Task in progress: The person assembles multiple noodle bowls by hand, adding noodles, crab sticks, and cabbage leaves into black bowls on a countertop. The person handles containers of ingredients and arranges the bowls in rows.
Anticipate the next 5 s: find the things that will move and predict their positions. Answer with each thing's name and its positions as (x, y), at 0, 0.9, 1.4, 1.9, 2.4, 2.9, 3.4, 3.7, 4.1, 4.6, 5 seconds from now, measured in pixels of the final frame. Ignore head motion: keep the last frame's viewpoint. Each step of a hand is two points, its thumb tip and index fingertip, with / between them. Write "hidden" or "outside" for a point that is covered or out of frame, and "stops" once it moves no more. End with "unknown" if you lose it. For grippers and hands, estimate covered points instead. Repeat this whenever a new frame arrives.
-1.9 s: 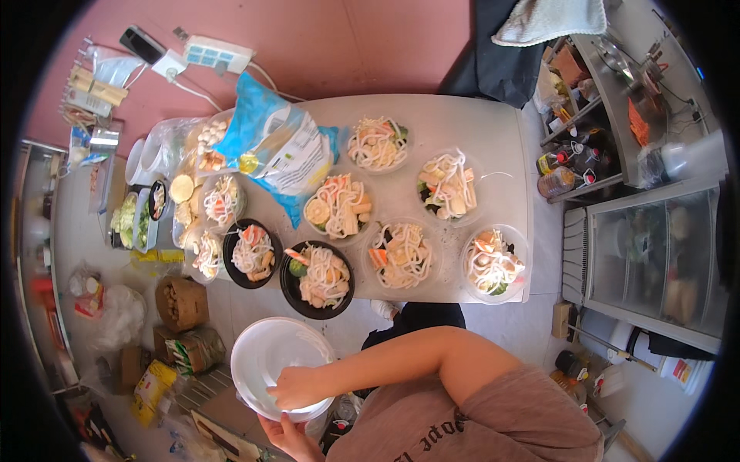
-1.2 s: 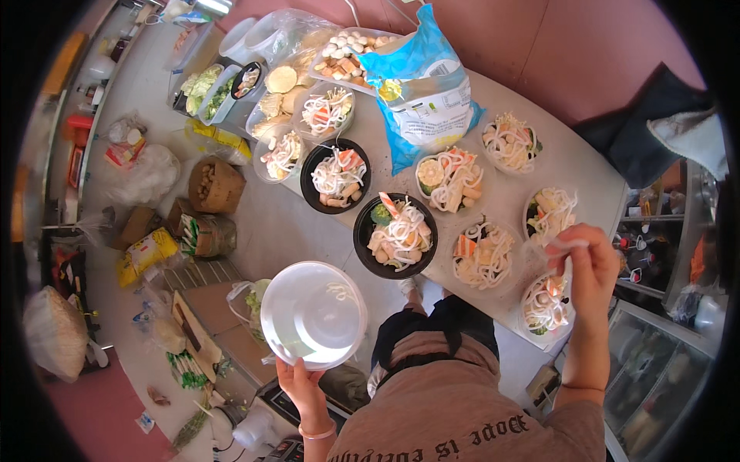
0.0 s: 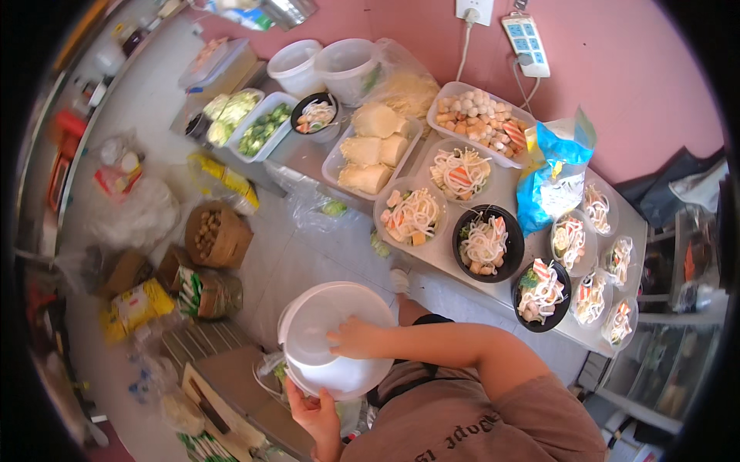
translucent white plastic tub: (338, 340) (251, 197) (235, 70) (266, 66) (268, 59) stops
stray white noodle: (628, 268) (628, 268) (628, 268) (628, 268) (628, 268) (628, 268) (588, 297) hidden hidden hidden (643, 275)
left hand: (326, 390)/(293, 371) (236, 240)/(229, 228) (227, 95)/(221, 92) (270, 79)/(265, 74) (319, 69)/(315, 60) (367, 179)/(361, 172) (312, 232)/(310, 231) (294, 249)/(288, 246) (292, 253)/(283, 249) (291, 253)/(289, 252) (298, 259)/(303, 257)
right hand: (344, 351)/(342, 350) (271, 189)/(262, 176) (268, 134)/(271, 113) (341, 246)/(353, 241) (611, 343)/(617, 341) (610, 294)/(615, 283) (592, 302)/(593, 301) (593, 298)/(593, 294) (588, 298)/(588, 292) (592, 296)/(593, 293) (643, 276)/(641, 271)

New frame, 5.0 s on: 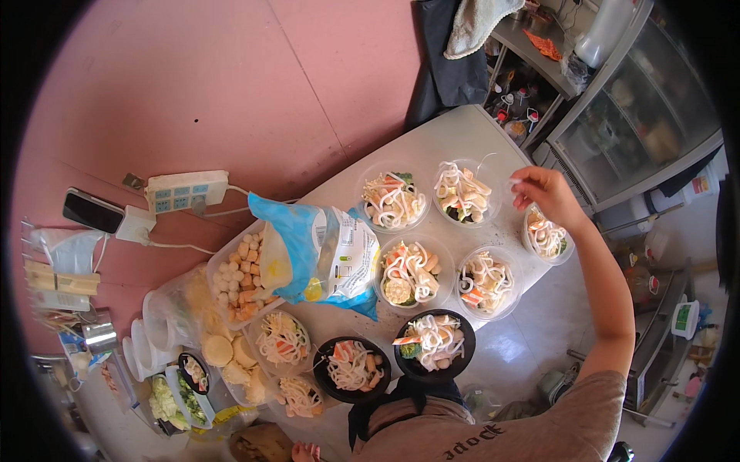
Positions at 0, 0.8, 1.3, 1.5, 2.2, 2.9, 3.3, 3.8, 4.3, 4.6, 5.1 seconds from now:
bunch of cabbage leaves: (164, 400) (164, 400) (164, 400) (164, 400) (164, 400) (167, 400) (153, 398) (198, 404) (226, 397) (217, 395) (218, 391)
left hand: (301, 443)/(303, 435) (315, 450)/(309, 443) (316, 448)/(317, 446) (304, 436)/(304, 438) (239, 432)/(234, 434) (163, 402)/(166, 406) (164, 410)/(154, 405) (183, 418)/(174, 387) (199, 400)/(195, 371) (213, 403)/(196, 380) (206, 392)/(198, 373)
right hand: (516, 188)/(510, 185) (449, 169)/(445, 164) (504, 155)/(504, 153) (476, 196)/(492, 204) (266, 419)/(234, 398) (224, 435)/(212, 428) (200, 437)/(191, 420) (209, 426)/(208, 400) (233, 417)/(232, 386) (227, 411)/(224, 383) (226, 405)/(225, 381)

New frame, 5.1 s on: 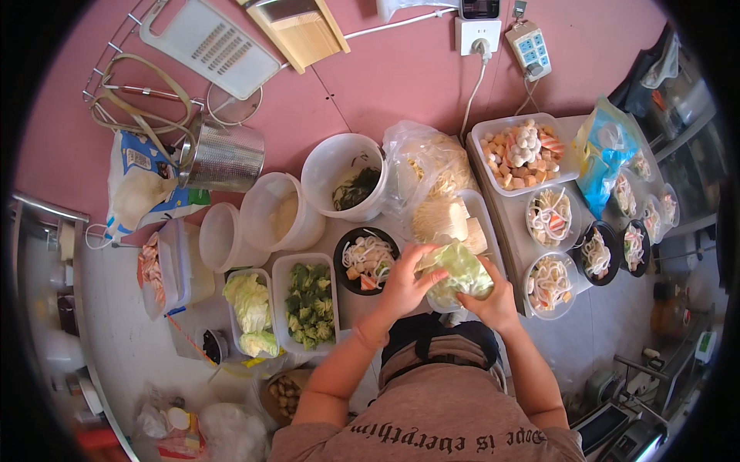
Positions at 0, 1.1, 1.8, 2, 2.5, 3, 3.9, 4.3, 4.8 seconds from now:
bunch of cabbage leaves: (458, 273) (480, 266) (457, 288) (458, 273) (453, 245) (488, 243) (484, 229) stops
torn cabbage leaf: hidden hidden hidden hidden hidden (374, 220) (364, 261) (385, 301) (385, 250)
left hand: (445, 270)/(436, 242) (451, 302)/(469, 225) (450, 312)/(460, 266) (440, 281)/(454, 251) (388, 225)/(387, 215) (343, 229)/(341, 216) (359, 265)/(362, 256) (381, 306)/(383, 304) (333, 314)/(336, 314)
right hand: (461, 295)/(476, 258) (504, 276)/(492, 264) (492, 289)/(457, 278) (453, 292)/(469, 262) (478, 273)/(489, 247) (490, 262)/(501, 236) (465, 237)/(462, 231) (374, 292)/(373, 288) (377, 253)/(376, 244)

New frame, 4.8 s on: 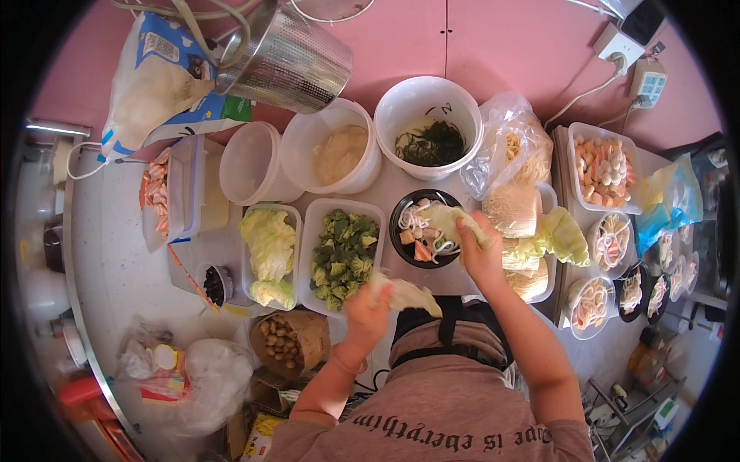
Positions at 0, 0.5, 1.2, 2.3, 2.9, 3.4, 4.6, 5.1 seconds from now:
bunch of cabbage leaves: (560, 237) (560, 237) (560, 237) (565, 231) (526, 229) (526, 234) (565, 221) (565, 221)
torn cabbage leaf: (453, 223) (427, 225) stops
torn cabbage leaf piece: hidden hidden hidden hidden hidden hidden (578, 297) (619, 310)
left hand: (383, 285)/(385, 285) (369, 265)/(385, 254) (333, 260)/(334, 248) (557, 236)/(573, 222) (544, 203)/(535, 189) (529, 216)/(523, 197) (442, 245)/(440, 221) (547, 258)/(562, 221)
right hand: (450, 227)/(451, 216) (416, 285)/(421, 257) (439, 273)/(450, 239) (536, 320)/(547, 309) (555, 270)/(546, 258) (522, 280)/(539, 270) (545, 284)/(544, 281) (588, 315)/(610, 309)

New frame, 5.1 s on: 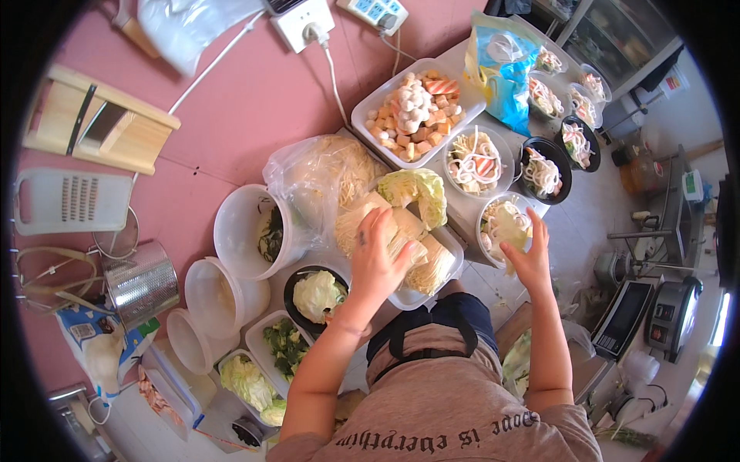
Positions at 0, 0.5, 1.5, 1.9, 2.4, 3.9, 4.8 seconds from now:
bunch of cabbage leaves: (417, 192) (404, 214) (396, 269) (392, 273) (397, 271) (431, 220) (414, 281)
left hand: (412, 244)/(389, 210) (407, 232)/(377, 204) (397, 288)/(360, 252) (398, 289)/(374, 254) (399, 299)/(383, 263) (376, 294)/(373, 279) (419, 274)/(412, 260)
right hand: (509, 240)/(527, 214) (459, 233)/(459, 215) (405, 287)/(397, 265) (394, 309)/(382, 288) (403, 312)/(401, 290) (471, 214)/(477, 181) (428, 255)/(430, 241)

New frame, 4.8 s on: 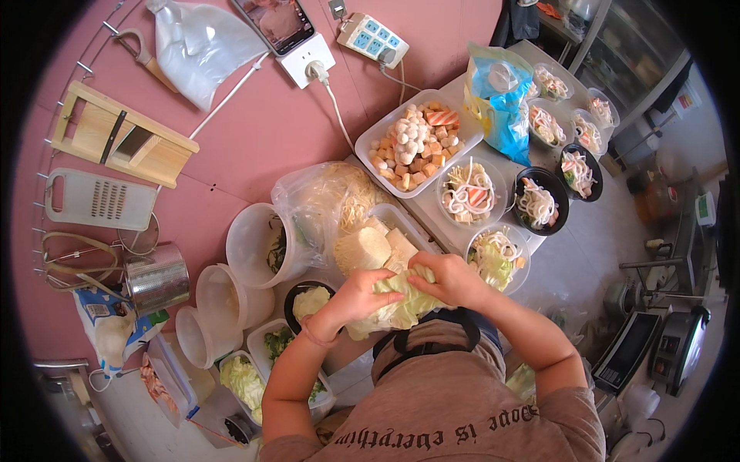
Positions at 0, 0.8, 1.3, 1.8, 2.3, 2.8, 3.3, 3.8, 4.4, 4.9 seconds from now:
bunch of cabbage leaves: (399, 303) (392, 290) (419, 284) (460, 250) (480, 237) (504, 243) (488, 247) (557, 227) (542, 198) (542, 198)
pale cabbage leaf piece: hidden hidden hidden (401, 296) (387, 266) (403, 267) stops
left hand: (404, 296)/(399, 283) (398, 280)/(391, 268) (400, 299)/(406, 268) (391, 283)/(393, 277) (420, 274)/(413, 261) (420, 268)/(415, 267) (468, 270)/(462, 268) (414, 262)/(424, 277) (418, 289)/(427, 296) (465, 329)/(469, 290)
right hand: (412, 279)/(416, 266) (449, 237)/(447, 203) (428, 260)/(429, 247) (476, 238)/(476, 230) (497, 242)/(505, 233) (522, 240)/(525, 231) (510, 249)/(508, 239) (547, 239)/(534, 233) (558, 221)/(570, 207) (491, 300)/(476, 294)

